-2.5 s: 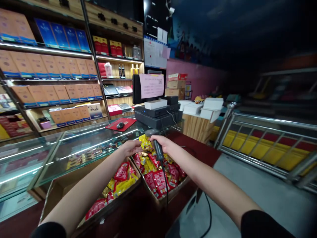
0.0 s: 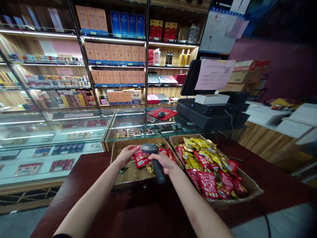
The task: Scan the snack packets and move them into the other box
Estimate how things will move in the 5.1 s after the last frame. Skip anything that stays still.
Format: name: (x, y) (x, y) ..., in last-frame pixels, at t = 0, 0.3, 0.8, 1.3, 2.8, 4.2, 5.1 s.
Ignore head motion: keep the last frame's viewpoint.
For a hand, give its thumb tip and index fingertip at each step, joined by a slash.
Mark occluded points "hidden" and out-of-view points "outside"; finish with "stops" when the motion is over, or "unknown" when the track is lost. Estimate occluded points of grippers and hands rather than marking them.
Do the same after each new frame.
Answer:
black handheld barcode scanner: (155, 161) (157, 161) (156, 182) (153, 184) (220, 161) (169, 155) (158, 158)
red snack packet: (141, 157) (143, 153) (140, 149) (139, 148) (198, 151) hidden hidden
left hand: (140, 147)/(139, 147) (141, 151)/(142, 150) (140, 148)/(139, 147) (139, 147)/(138, 146) (197, 148)/(195, 148) (145, 148)/(147, 148) (147, 150)/(148, 149)
right hand: (149, 158)/(147, 154) (152, 157)/(151, 154) (145, 177)/(147, 182) (142, 177)/(146, 186) (210, 156)/(210, 153) (163, 150)/(162, 150) (153, 154)/(152, 151)

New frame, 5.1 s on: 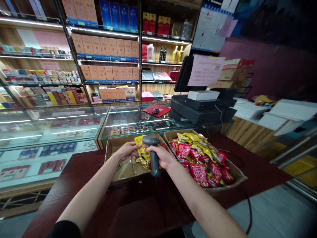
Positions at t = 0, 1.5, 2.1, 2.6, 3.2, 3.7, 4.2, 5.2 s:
black handheld barcode scanner: (153, 153) (148, 180) (166, 156) (192, 139) (187, 137) (158, 149) (153, 155) (158, 158)
yellow snack packet: (142, 145) (140, 145) (147, 145) (174, 132) (177, 146) stops
left hand: (142, 146)/(143, 145) (139, 144)/(140, 143) (147, 144)/(148, 143) (175, 133)/(173, 132) (167, 132)/(165, 132) (140, 144)/(138, 142) (140, 152)/(137, 154) (140, 144)/(139, 144)
right hand: (148, 149)/(147, 147) (138, 174)/(142, 180) (161, 152)/(160, 148) (185, 135)/(186, 134) (180, 133)/(181, 133) (152, 144)/(152, 144) (147, 150)/(146, 149) (149, 155)/(148, 152)

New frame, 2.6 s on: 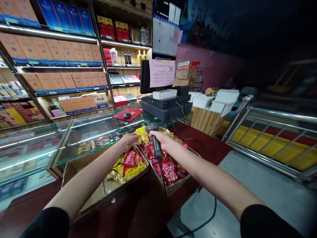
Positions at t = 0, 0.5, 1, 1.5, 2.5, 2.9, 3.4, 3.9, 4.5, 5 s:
black handheld barcode scanner: (156, 139) (151, 138) (124, 158) (120, 166) (122, 170) (112, 201) (110, 200) (111, 198) (131, 158) (137, 150)
yellow snack packet: (142, 135) (147, 148) stops
yellow snack packet: hidden hidden hidden (112, 162) (110, 156) (109, 156) (109, 155) (109, 155) (120, 151) (151, 136)
left hand: (142, 135)/(141, 134) (134, 137)/(133, 136) (107, 157)/(106, 155) (111, 165)/(106, 168) (106, 158)/(107, 157) (104, 157)/(106, 157) (104, 156)/(106, 156) (104, 157)/(106, 156) (116, 154)/(117, 151) (145, 133)/(145, 133)
right hand: (149, 136)/(149, 135) (144, 135)/(145, 135) (117, 155)/(117, 155) (113, 163)/(111, 162) (111, 169)/(112, 166) (97, 199)/(103, 201) (96, 199)/(104, 202) (97, 197)/(103, 200) (124, 154)/(123, 151) unknown

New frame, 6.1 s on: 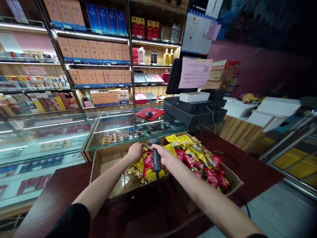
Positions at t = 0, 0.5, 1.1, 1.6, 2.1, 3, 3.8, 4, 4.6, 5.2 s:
black handheld barcode scanner: (156, 153) (156, 156) (145, 165) (145, 167) (141, 205) (141, 208) (184, 161) (214, 171) (178, 165) (138, 160)
gold foil snack packet: hidden hidden (132, 162) (132, 159) (129, 157) (129, 158) (160, 147) (183, 157) (186, 176) (186, 176)
left hand: (143, 150)/(144, 147) (131, 161)/(133, 161) (124, 168)/(134, 162) (129, 161)/(130, 160) (127, 157)/(127, 156) (128, 158)/(128, 156) (163, 148)/(160, 147) (190, 157)/(184, 156) (147, 148)/(144, 147) (115, 163)/(115, 159)
right hand: (151, 148)/(152, 148) (149, 151)/(150, 152) (140, 160)/(136, 160) (140, 165)/(138, 162) (128, 199)/(132, 200) (128, 203)/(132, 206) (175, 158)/(174, 153) (203, 168)/(201, 163) (169, 163)/(167, 157) (132, 156)/(131, 155)

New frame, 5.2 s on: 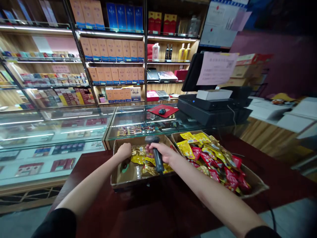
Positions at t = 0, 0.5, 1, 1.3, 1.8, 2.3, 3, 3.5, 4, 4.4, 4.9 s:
black handheld barcode scanner: (156, 151) (160, 150) (163, 155) (168, 169) (164, 192) (163, 190) (165, 179) (218, 167) (273, 176) (194, 164) (153, 146)
gold foil snack packet: (137, 151) (144, 147) (150, 156) (147, 158) (146, 152) (145, 152) (148, 151) (202, 154) (245, 185) stops
left hand: (131, 153)/(132, 150) (142, 145)/(141, 145) (149, 148)/(148, 148) (151, 154)/(147, 152) (150, 148)/(145, 147) (147, 148)/(143, 147) (150, 148)/(145, 148) (198, 152)/(193, 150) (218, 153)/(213, 151) (148, 150)/(146, 146) (138, 162)/(134, 157)
right hand: (150, 148)/(149, 147) (153, 147)/(151, 145) (158, 152)/(156, 150) (160, 165)/(159, 161) (152, 186)/(157, 193) (152, 182)/(157, 190) (156, 175)/(156, 174) (210, 160)/(206, 154) (257, 166)/(252, 158) (185, 158)/(180, 158) (144, 147)/(147, 146)

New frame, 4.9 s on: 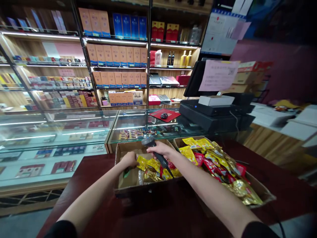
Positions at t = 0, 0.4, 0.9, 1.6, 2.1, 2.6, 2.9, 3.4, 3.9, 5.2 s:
black handheld barcode scanner: (155, 151) (155, 150) (160, 148) (167, 178) (160, 182) (161, 182) (163, 178) (187, 158) (253, 170) (158, 156)
yellow snack packet: (142, 162) (143, 156) (147, 152) (149, 145) (150, 145) (150, 145) (150, 145) (167, 153) (226, 171) (219, 164)
left hand: (140, 166)/(136, 161) (142, 150)/(137, 151) (145, 140)/(146, 145) (149, 145)/(149, 144) (149, 146)/(149, 143) (149, 146)/(150, 144) (150, 146)/(150, 144) (167, 152)/(166, 150) (226, 165)/(220, 162) (151, 168)/(145, 170)
right hand: (147, 152)/(149, 150) (146, 149)/(147, 150) (155, 144)/(154, 144) (157, 171)/(159, 172) (150, 178)/(153, 180) (152, 178)/(153, 180) (156, 174)/(156, 172) (180, 153)/(179, 150) (239, 164)/(239, 162) (152, 156)/(153, 156)

